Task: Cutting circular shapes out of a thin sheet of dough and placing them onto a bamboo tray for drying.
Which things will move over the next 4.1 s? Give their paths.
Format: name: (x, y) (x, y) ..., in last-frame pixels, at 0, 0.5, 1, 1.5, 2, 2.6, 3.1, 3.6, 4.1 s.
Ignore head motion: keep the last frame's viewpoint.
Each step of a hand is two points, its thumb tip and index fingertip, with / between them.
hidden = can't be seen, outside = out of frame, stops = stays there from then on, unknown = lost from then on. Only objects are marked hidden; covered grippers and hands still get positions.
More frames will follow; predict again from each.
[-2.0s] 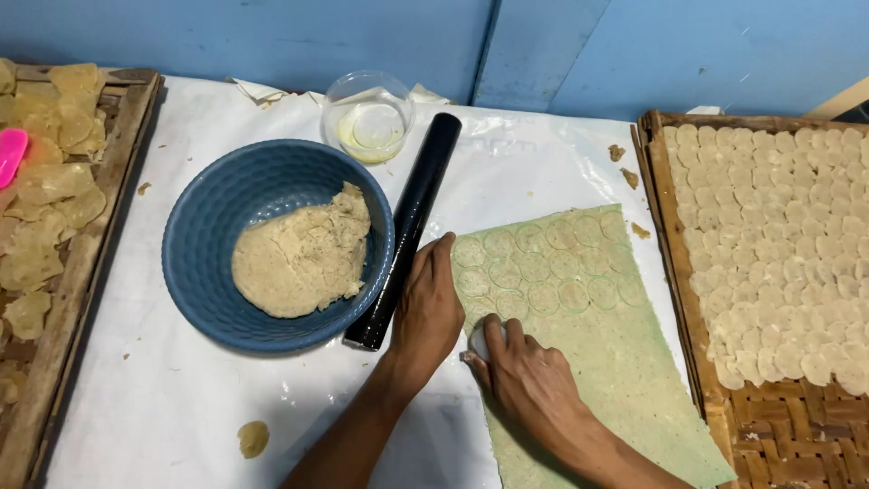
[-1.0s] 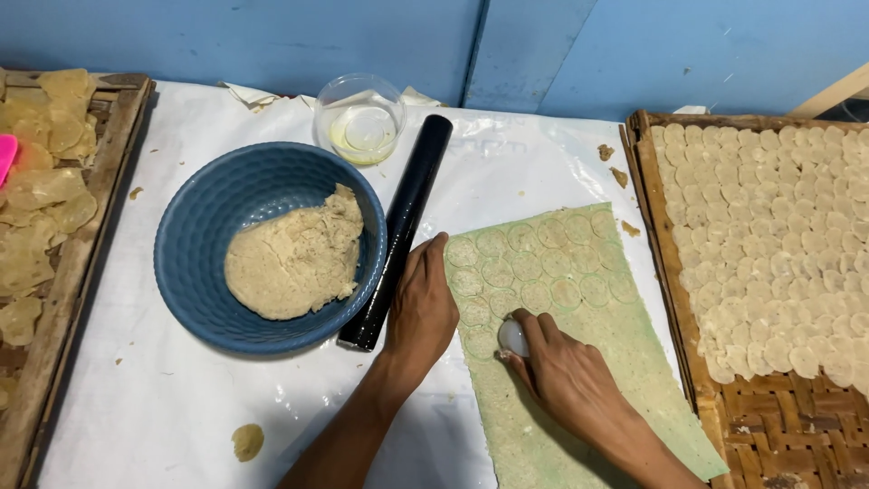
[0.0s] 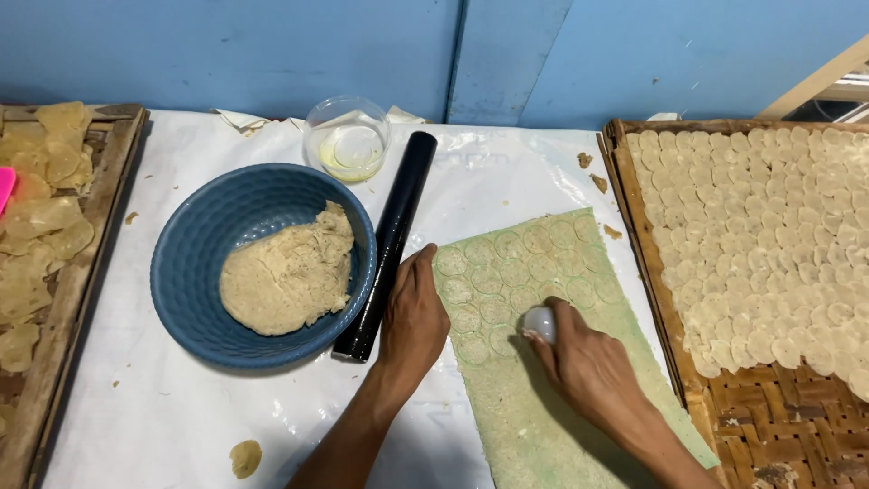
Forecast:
small translucent round cutter: (540, 325) (534, 328) (530, 331) (570, 331) (562, 330) (605, 330) (593, 324) (642, 321) (622, 321)
right hand: (535, 331)/(551, 312) (517, 334)/(545, 322) (518, 337)/(538, 326) (562, 340)/(578, 314) (552, 336)/(574, 326) (596, 336)/(615, 319) (583, 327)/(604, 325) (635, 327)/(653, 320) (614, 324)/(638, 319)

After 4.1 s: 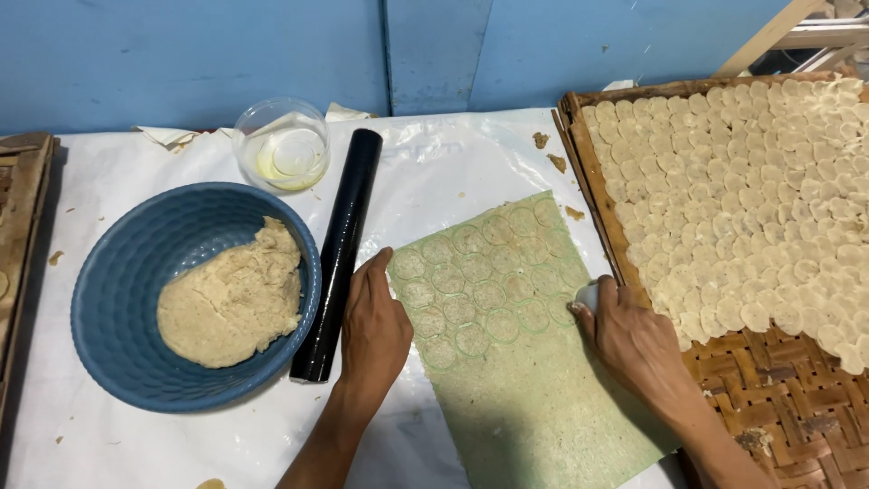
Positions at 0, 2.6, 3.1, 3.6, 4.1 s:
small translucent round cutter: (588, 299) hidden (507, 361) (471, 313) (466, 317)
green sheet with thin rolled dough: (525, 345) hidden (511, 305) stops

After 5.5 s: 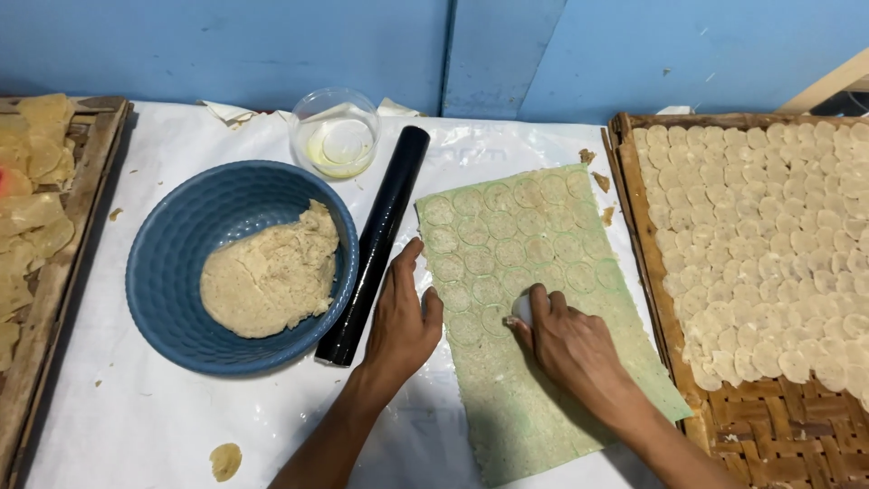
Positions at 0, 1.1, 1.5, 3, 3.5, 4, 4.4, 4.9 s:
small translucent round cutter: (524, 308) (560, 302) (569, 301) (633, 309) (620, 306) (589, 323) (470, 363) (466, 360)
right hand: (513, 318)/(538, 309) (551, 312)/(570, 301) (565, 312)/(575, 301) (626, 332)/(638, 307) (613, 313)/(635, 313) (574, 341)/(597, 319) (462, 377)/(482, 336) (457, 370)/(483, 342)

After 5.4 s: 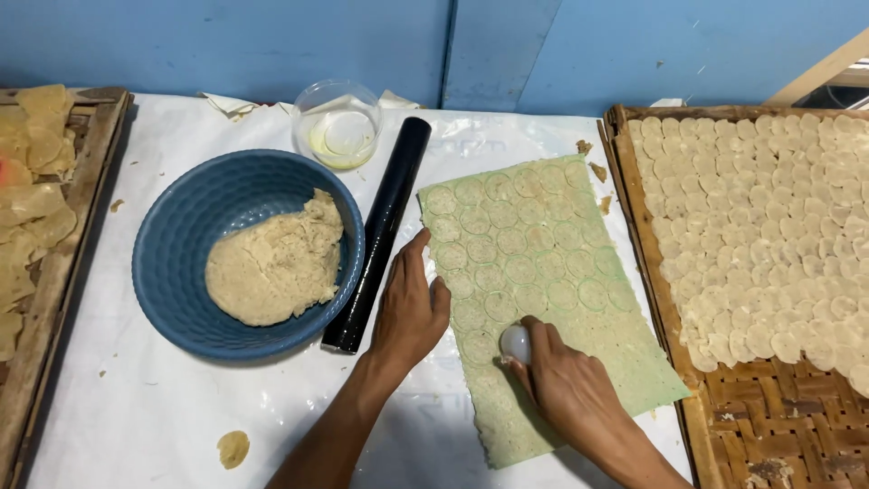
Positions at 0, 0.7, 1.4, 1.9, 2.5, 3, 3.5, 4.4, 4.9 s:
small translucent round cutter: (516, 344) (504, 334) (543, 330) (539, 326) (578, 327) (569, 323) (560, 443) (588, 323) (576, 312)
right hand: (509, 355)/(530, 322) (494, 345)/(520, 321) (533, 338)/(556, 311) (528, 334)/(552, 316) (571, 336)/(589, 307) (560, 328)/(583, 313) (532, 452)/(557, 422) (578, 330)/(599, 306) (567, 315)/(589, 314)

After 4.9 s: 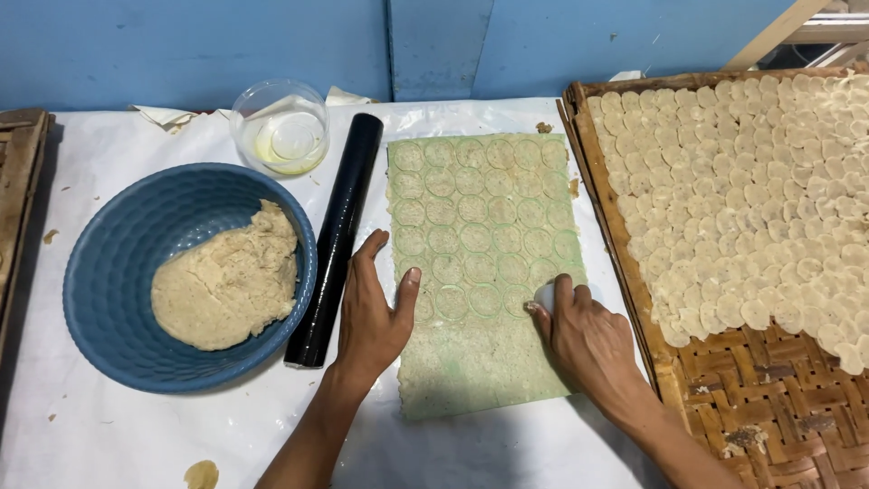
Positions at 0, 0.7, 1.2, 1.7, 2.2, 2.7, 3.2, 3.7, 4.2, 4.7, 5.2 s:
small translucent round cutter: (546, 297) (568, 290) (582, 306) (579, 308) (600, 340) (585, 337) (578, 344) (556, 336) (545, 338) (530, 334) (510, 336)
right hand: (537, 302)/(560, 298) (560, 308)/(576, 293) (575, 313)/(595, 301) (568, 310)/(595, 311) (588, 351)/(613, 328) (575, 345)/(604, 339) (572, 352)/(593, 334) (548, 342)/(575, 333) (535, 347)/(562, 325) (520, 341)/(547, 323) (501, 346)/(526, 320)

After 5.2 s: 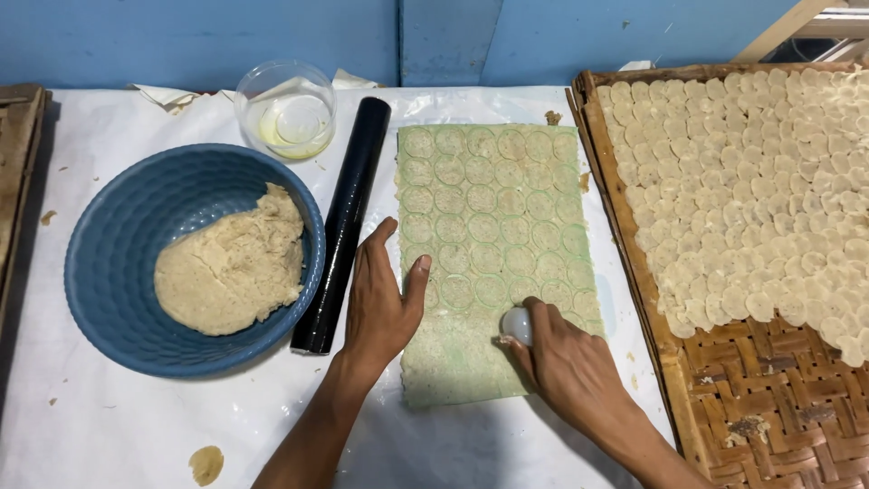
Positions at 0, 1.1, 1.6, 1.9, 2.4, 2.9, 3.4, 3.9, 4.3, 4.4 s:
small translucent round cutter: (517, 326) (477, 319) (475, 318) (451, 325) (444, 327) (417, 327) (415, 328) (481, 436) (516, 377) (513, 369)
green sheet with thin rolled dough: (494, 255) (494, 255) (494, 255) (494, 255) (494, 255) (494, 255) (494, 255) (490, 249) (492, 210) (492, 210)
left hand: (425, 264)/(391, 222) (421, 262)/(385, 222) (415, 260)/(386, 223) (407, 260)/(384, 223) (383, 259)/(373, 218) (376, 260)/(369, 217) stops
right hand: (508, 335)/(533, 311) (463, 328)/(495, 310) (461, 327)/(491, 310) (438, 334)/(466, 311) (435, 336)/(460, 310) (408, 336)/(435, 315) (405, 341)/(431, 312) (476, 458)/(479, 412) (511, 391)/(519, 349) (507, 383)/(518, 341)

